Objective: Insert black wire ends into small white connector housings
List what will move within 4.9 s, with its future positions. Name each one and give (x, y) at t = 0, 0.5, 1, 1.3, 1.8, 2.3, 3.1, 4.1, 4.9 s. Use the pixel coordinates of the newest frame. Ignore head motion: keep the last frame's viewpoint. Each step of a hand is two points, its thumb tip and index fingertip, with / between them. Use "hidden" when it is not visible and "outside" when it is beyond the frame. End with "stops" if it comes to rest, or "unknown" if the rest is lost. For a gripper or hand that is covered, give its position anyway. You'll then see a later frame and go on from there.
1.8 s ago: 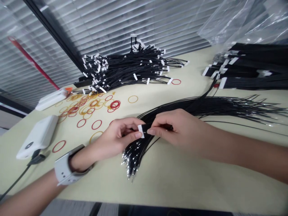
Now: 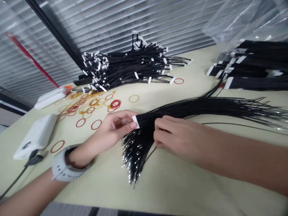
white connector housing with black wires: (136, 122) (136, 121) (135, 121) (135, 121) (135, 121) (135, 121) (137, 124) (139, 130) (141, 133)
single black wire: (216, 124) (218, 117) (220, 123) (220, 123) (220, 123) (224, 127) (224, 127) (218, 129) (217, 133)
left hand: (140, 124)/(142, 119) (140, 123)/(141, 119) (139, 123)/(140, 120) (139, 123)/(140, 122) (138, 124)/(140, 121) (139, 123)/(141, 122) (140, 127)/(143, 124) (141, 133)/(144, 125) (145, 135)/(147, 128)
right hand: (163, 141)/(163, 147) (162, 133)/(159, 136) (158, 120)/(159, 126) (160, 119)/(162, 126) (159, 121)/(161, 128) (161, 123)/(163, 131) (162, 126)/(165, 133) (157, 130)/(158, 138) (152, 132)/(155, 140)

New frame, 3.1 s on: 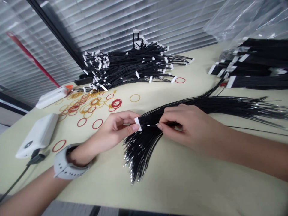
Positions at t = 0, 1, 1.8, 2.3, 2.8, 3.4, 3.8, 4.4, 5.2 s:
white connector housing with black wires: (138, 124) (141, 129) (143, 132) (131, 118) (130, 118) (130, 113) (130, 104) (130, 99) (134, 103)
single black wire: (227, 126) (221, 128) (221, 132) hidden hidden hidden hidden hidden hidden
left hand: (141, 126)/(145, 123) (143, 132)/(146, 125) (146, 134)/(148, 127) (136, 121)/(138, 117) (132, 120)/(136, 116) (131, 115)/(133, 112) (130, 105)/(132, 102) (152, 94)/(153, 91) (137, 99)/(143, 98)
right hand: (163, 125)/(167, 133) (158, 129)/(160, 137) (154, 131)/(157, 139) (164, 117)/(158, 121) (154, 135)/(146, 124) (154, 131)/(151, 115) (156, 121)/(153, 114) (160, 107)/(160, 104) (157, 113)/(159, 105)

